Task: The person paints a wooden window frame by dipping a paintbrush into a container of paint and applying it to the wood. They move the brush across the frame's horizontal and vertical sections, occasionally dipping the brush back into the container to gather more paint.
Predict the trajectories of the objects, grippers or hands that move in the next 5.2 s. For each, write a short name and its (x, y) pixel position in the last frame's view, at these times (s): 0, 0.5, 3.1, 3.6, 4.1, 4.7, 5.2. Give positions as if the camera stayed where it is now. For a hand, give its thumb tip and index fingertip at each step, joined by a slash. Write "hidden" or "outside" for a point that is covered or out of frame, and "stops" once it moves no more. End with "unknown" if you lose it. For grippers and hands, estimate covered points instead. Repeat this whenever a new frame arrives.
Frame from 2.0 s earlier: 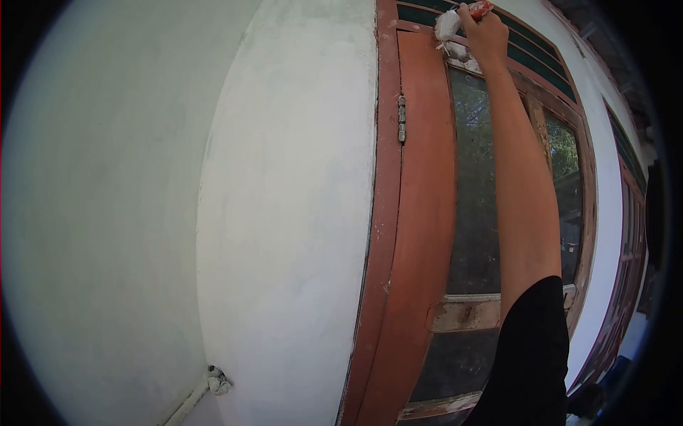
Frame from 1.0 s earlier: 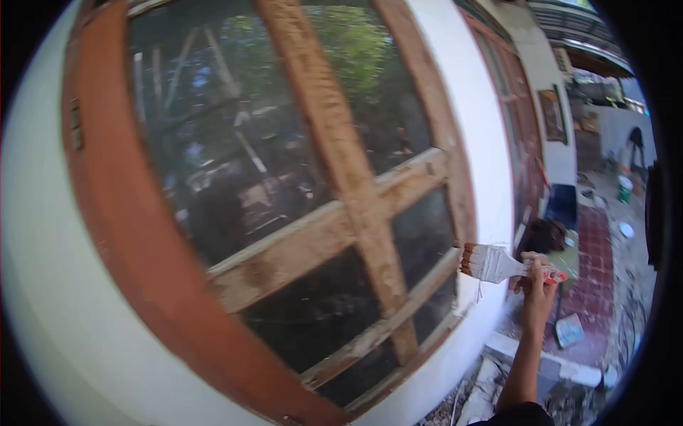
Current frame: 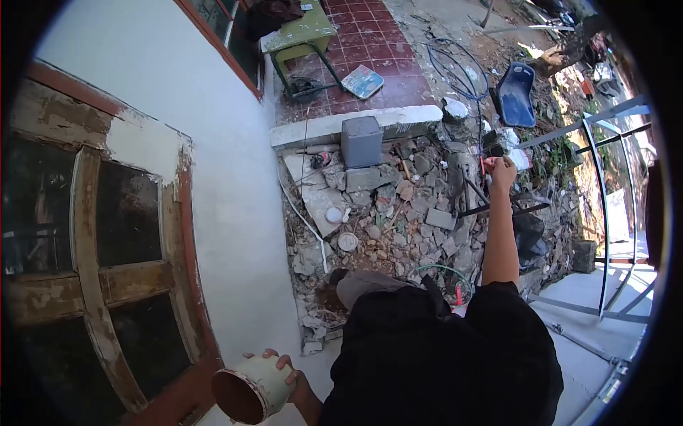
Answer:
white paintbrush with red-tipped handle: (489, 165) (485, 60) (526, 40) (531, 47) (573, 27) (499, 143) (517, 177)
white container of brown paint: (252, 390) (331, 366) hidden hidden (357, 318) (377, 311) (418, 296)
left hand: (251, 389)/(245, 357) (335, 368)/(319, 337) unknown
right hand: (497, 155)/(501, 152) (486, 79)/(487, 79) (530, 49)/(521, 55) (536, 61)/(523, 67) (585, 44)/(570, 52) (517, 167)/(502, 153) (531, 201)/(522, 183)

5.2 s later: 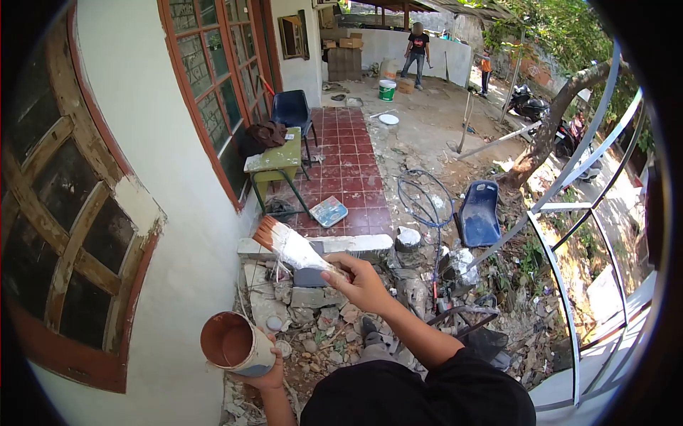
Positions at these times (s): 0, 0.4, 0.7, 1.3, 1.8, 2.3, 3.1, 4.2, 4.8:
white paintbrush with red-tipped handle: (304, 257) (410, 218) (445, 137) (437, 153) (387, 231) (355, 250) (328, 229) hidden hidden
white container of brown paint: (237, 345) (253, 364) (229, 377) (251, 368) (290, 356) (304, 311) (303, 279) hidden hidden
left hand: (228, 369)/(244, 328) (242, 383)/(259, 349) (219, 393)/(233, 361) (250, 390)/(256, 364) (285, 371)/(295, 348) (294, 330)/(311, 297) (284, 303)/(309, 265) unknown
right hand: (322, 278)/(321, 266) (415, 239)/(400, 237) (453, 152)/(436, 150) (446, 168)/(433, 168) (399, 245)/(392, 244) (381, 270)/(378, 252) (359, 245)/(353, 227) (503, 324)/(507, 337) (543, 344)/(553, 356)

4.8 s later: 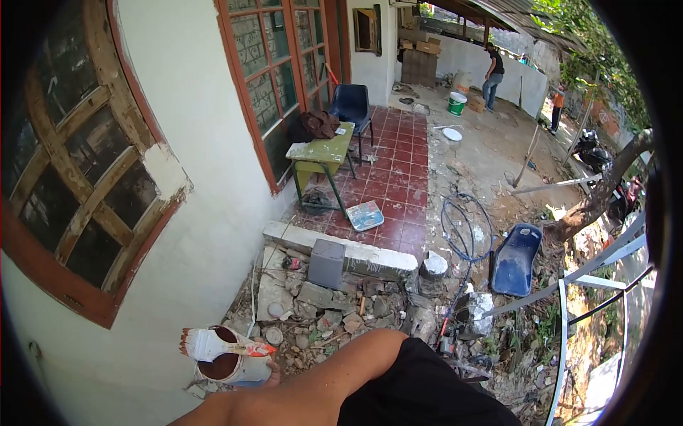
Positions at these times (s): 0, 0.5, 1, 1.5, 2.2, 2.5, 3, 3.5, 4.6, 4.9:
white paintbrush with red-tipped handle: hidden hidden hidden (209, 358) (146, 381) (190, 384) (231, 377) (213, 379) (160, 374) (127, 355)
white container of brown paint: hidden hidden hidden (213, 372) (149, 388) (192, 393) (233, 390) (214, 391) (161, 386) (162, 368)

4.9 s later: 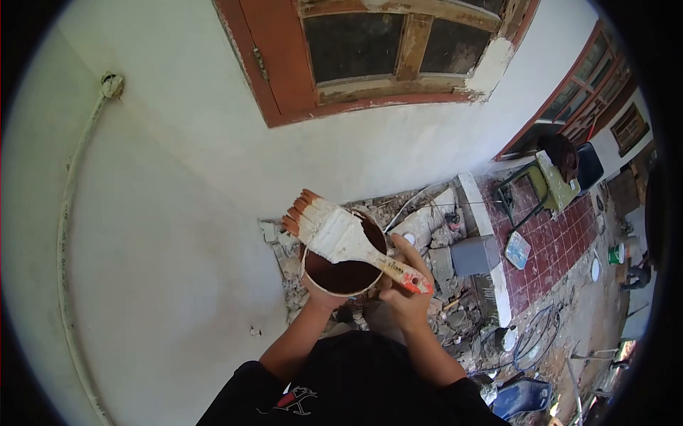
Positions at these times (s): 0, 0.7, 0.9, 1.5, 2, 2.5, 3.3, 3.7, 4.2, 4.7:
white paintbrush with red-tipped handle: (355, 245) (425, 151) (387, 157) (363, 86) (344, 43) (327, 59) (332, 33) (335, 21) (364, 20) (341, 17)
white container of brown paint: (343, 259) (347, 238) (319, 271) (278, 228) (288, 228) (286, 229) (297, 238) (300, 231) (299, 227) (299, 234)
left hand: (310, 244)/(348, 229) (308, 244)/(340, 213) (312, 271)/(322, 247) (270, 220)/(288, 197) (279, 218)/(298, 201) (279, 222)/(295, 203) (291, 234)/(306, 216) (294, 228)/(310, 208) (291, 226)/(310, 205) (287, 235)/(314, 216)
right hand: (378, 295)/(394, 238) (468, 143)/(451, 141) (425, 149)/(407, 150) (392, 97)/(380, 91) (357, 61)/(360, 51) (338, 80)/(341, 64) (344, 55)/(341, 33) (347, 40)/(344, 20) (383, 37)/(380, 23) (364, 44)/(342, 18)

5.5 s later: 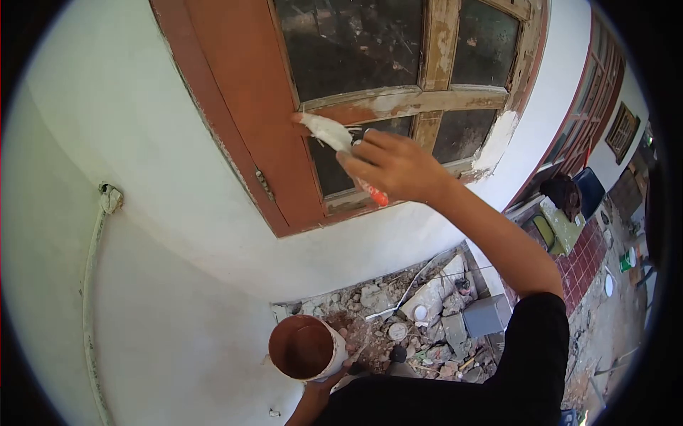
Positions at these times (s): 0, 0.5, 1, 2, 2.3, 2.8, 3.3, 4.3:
white paintbrush with red-tipped handle: (343, 145) (370, 173) (368, 263) (435, 193) (432, 165) (446, 152) (392, 241) (373, 140)
white container of brown paint: (306, 348) (307, 348) (290, 349) hidden hidden (290, 335) (258, 360) (275, 362)
left hand: (301, 343)/(322, 326) (296, 347)/(322, 327) (284, 350)/(302, 330) unknown
right hand: (361, 174)/(345, 160) (389, 203)/(375, 190) (372, 274)/(370, 265) (505, 231)/(487, 226) (501, 197)/(482, 194) (530, 195)/(519, 178) (380, 244)/(387, 242) (383, 168)/(377, 153)

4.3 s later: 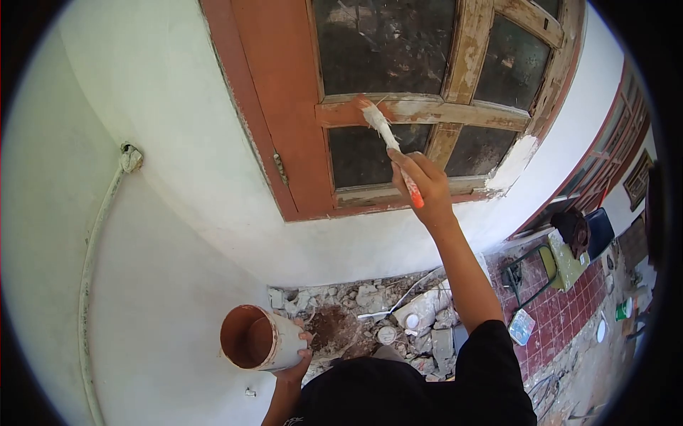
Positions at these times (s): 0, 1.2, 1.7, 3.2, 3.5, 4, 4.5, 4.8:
white paintbrush with red-tipped handle: (388, 141) (374, 142) (284, 161) (422, 270) (422, 179) (311, 154) (385, 149) (296, 159)
white container of brown paint: (260, 339) (271, 334) (226, 302) (292, 323) (278, 315) (232, 281) (236, 247) (233, 252)
left hand: (260, 336)/(273, 313) (270, 328)/(281, 302) (225, 296)/(239, 275) (289, 318)/(301, 289) (275, 312)/(286, 284) (229, 281)/(247, 256) (236, 243)/(257, 227) (232, 248)/(256, 232)
right hand: (394, 169)/(390, 154) (372, 172)/(372, 160) (289, 193)/(280, 177) (433, 283)/(433, 271) (425, 214)/(428, 192) (318, 184)/(328, 159) (383, 178)/(380, 171) (304, 185)/(301, 184)

